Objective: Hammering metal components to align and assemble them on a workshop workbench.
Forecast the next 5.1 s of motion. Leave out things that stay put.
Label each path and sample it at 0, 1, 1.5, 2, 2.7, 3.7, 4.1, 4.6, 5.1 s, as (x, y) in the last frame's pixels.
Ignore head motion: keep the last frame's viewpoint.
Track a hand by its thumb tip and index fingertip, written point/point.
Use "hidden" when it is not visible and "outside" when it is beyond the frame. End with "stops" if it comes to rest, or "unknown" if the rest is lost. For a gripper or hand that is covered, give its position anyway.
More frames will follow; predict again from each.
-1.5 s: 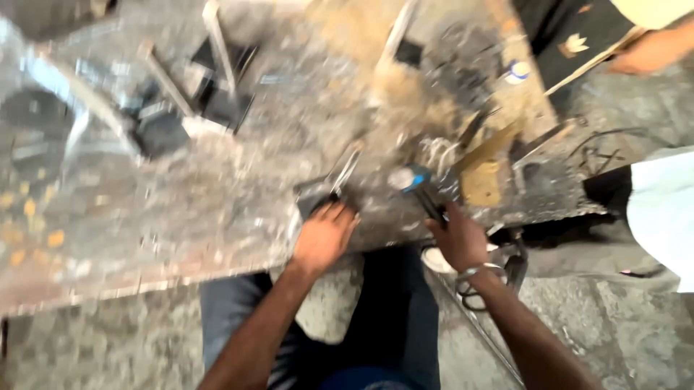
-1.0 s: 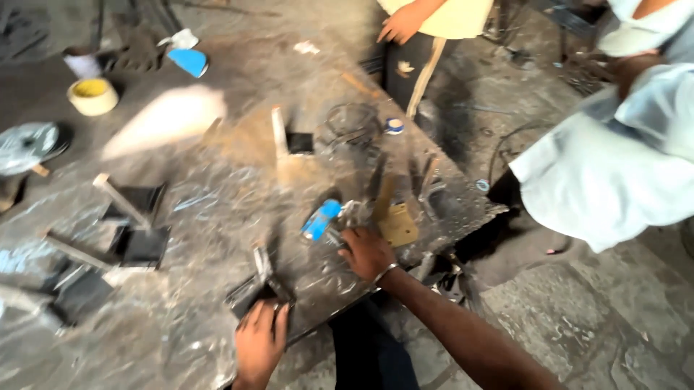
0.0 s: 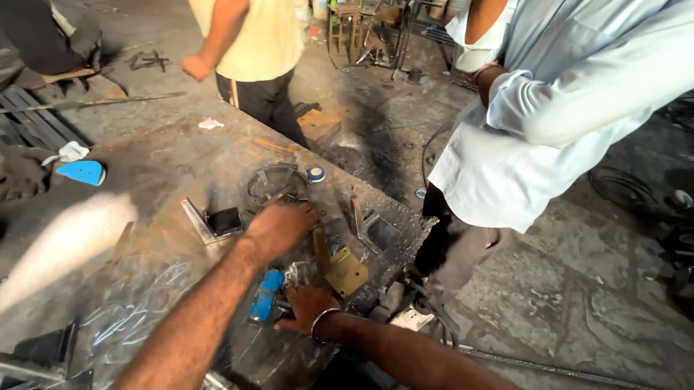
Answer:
small metal punch: hidden hidden hidden hidden (278, 258) (267, 245) (267, 231) stops
left hand: (302, 229)/(310, 222) (327, 239)/(323, 220) (324, 241)/(306, 216) (323, 232)/(302, 206) (286, 265)/(275, 262) (275, 250)/(264, 255) (277, 235)/(265, 244) stops

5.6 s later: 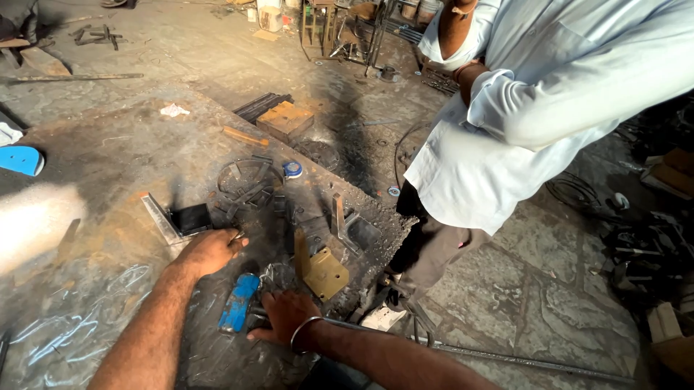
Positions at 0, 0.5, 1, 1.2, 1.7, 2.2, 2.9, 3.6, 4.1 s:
small metal punch: (236, 236) (237, 236) (237, 238) (238, 239) (238, 238) (239, 236) (240, 236) (229, 241) (222, 243)
left hand: (247, 242)/(234, 250) (248, 241)/(234, 250) (249, 243)/(235, 251) (249, 242)/(235, 249) (250, 242)/(236, 247) (250, 240)/(235, 251) (251, 241)/(235, 250) (239, 205)/(235, 192) (234, 252)/(225, 247)

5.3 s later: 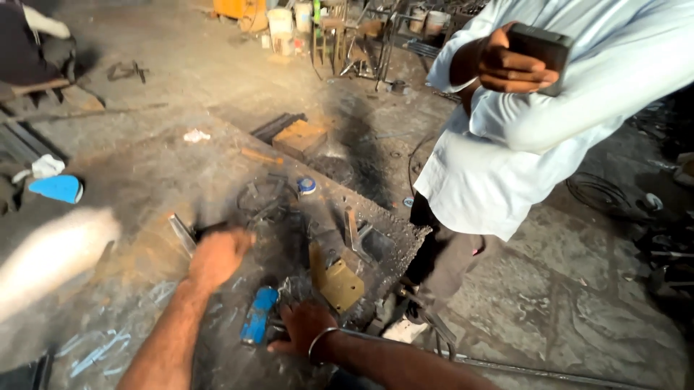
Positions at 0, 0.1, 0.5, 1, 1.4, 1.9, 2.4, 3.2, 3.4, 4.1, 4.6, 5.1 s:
blue-headed hammer: (260, 315) (260, 316) (261, 317) (261, 318) (259, 317) (261, 318) (259, 320) (278, 300) (273, 293) (271, 295) (268, 299) (268, 302)
small metal punch: hidden hidden (242, 269) (244, 272) (246, 275) (238, 274) (238, 274) (264, 250) (259, 245) (258, 245) (259, 247) (257, 251)
left hand: (252, 240)/(246, 237) (248, 284)/(238, 275) (251, 277)/(242, 273) (183, 221)/(173, 223) (254, 273)/(247, 277) (248, 284)/(237, 281) (248, 284)/(236, 287) (268, 261)/(261, 269) (265, 254)/(256, 264) (263, 257)/(256, 266) (262, 259)/(258, 266) (262, 263)/(249, 272)
right hand: (269, 350)/(290, 317) (268, 350)/(289, 317) (269, 353)/(290, 320) (268, 354)/(291, 322) (267, 352)/(289, 319) (269, 354)/(292, 321) (268, 357)/(292, 324) (284, 333)/(300, 301) (283, 325)/(301, 291) (280, 327)/(301, 295) (274, 332)/(298, 300) (273, 335)/(296, 306)

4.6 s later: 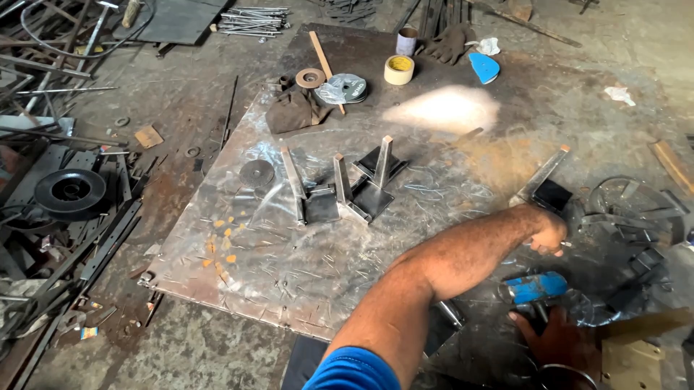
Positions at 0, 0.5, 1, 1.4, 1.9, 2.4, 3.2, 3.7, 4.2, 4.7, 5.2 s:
blue-headed hammer: (535, 289) (535, 293) (527, 286) (528, 286) (534, 296) (532, 293) (518, 284) (517, 282) (518, 284) (522, 284) (524, 286)
small metal punch: (566, 245) (565, 246) (538, 236) (526, 232) (526, 236) (521, 231) (455, 244) (402, 255) (431, 255) (470, 229) (434, 259)
left hand: (557, 255)/(545, 256) (558, 260)/(536, 252) (539, 250)/(528, 239) (529, 247)/(514, 239) (527, 252)/(516, 243) (518, 240)/(512, 238) (519, 148)/(512, 155) (427, 271)/(408, 258) (445, 264)/(430, 255) (489, 233)/(471, 249) (486, 247)/(463, 256)
right hand: (513, 315)/(555, 320) (513, 317)/(550, 322) (509, 313)/(543, 318) (509, 314)/(545, 316) (513, 323)/(546, 325) (509, 321)/(543, 319) (499, 312)/(535, 312) (499, 309)/(536, 305) (511, 305)/(538, 305) (513, 306)/(541, 307) (516, 308)/(545, 308)

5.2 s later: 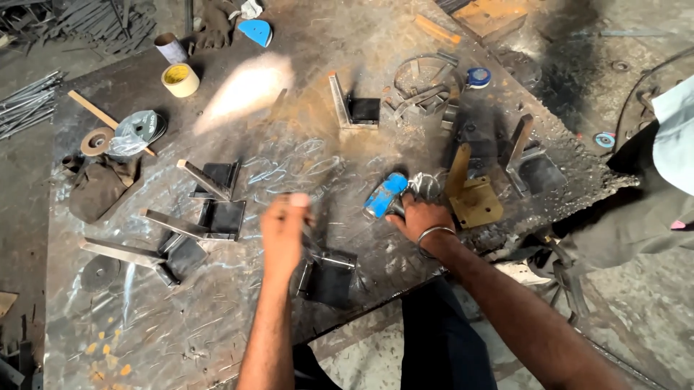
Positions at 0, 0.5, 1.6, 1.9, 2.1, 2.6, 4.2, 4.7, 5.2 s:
blue-headed hammer: (387, 196) (388, 193) (388, 190) (385, 191) (385, 196) (386, 202) (369, 191) (366, 176) (369, 187)
steel leg bracket with square plate: (324, 271) (324, 271) (317, 264) (319, 260) (321, 269) (309, 173) (336, 114) stops
small metal punch: (288, 233) (293, 261) (292, 226) (295, 215) hidden hidden hidden hidden hidden
left hand: (310, 198)/(306, 215) (309, 254)/(297, 257) (318, 234)/(291, 235) (315, 227)/(293, 224) (316, 226)/(290, 232) (292, 131)/(270, 138) unknown
right hand: (390, 218)/(411, 202) (391, 217)/(413, 200) (389, 215)/(413, 196) (385, 217)/(409, 194) (386, 220)/(409, 201) (387, 226)/(406, 210) (371, 218)/(389, 199) (369, 206)/(389, 186) (367, 212)/(392, 209)

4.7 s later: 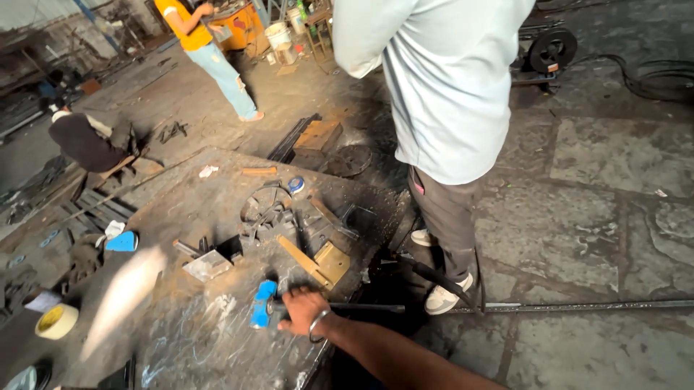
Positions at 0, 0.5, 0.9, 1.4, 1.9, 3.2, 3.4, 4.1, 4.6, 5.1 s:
blue-headed hammer: (265, 304) (272, 312) (293, 300) (299, 297) (300, 306) (290, 304) (291, 301) (300, 299) stops
right hand: (281, 328)/(290, 300) (280, 334)/(304, 318) (303, 323)/(322, 306) (309, 319)/(325, 298) (311, 327)/(329, 307) (302, 323)/(321, 300) (303, 322)/(321, 298) (313, 318)/(330, 295) stops

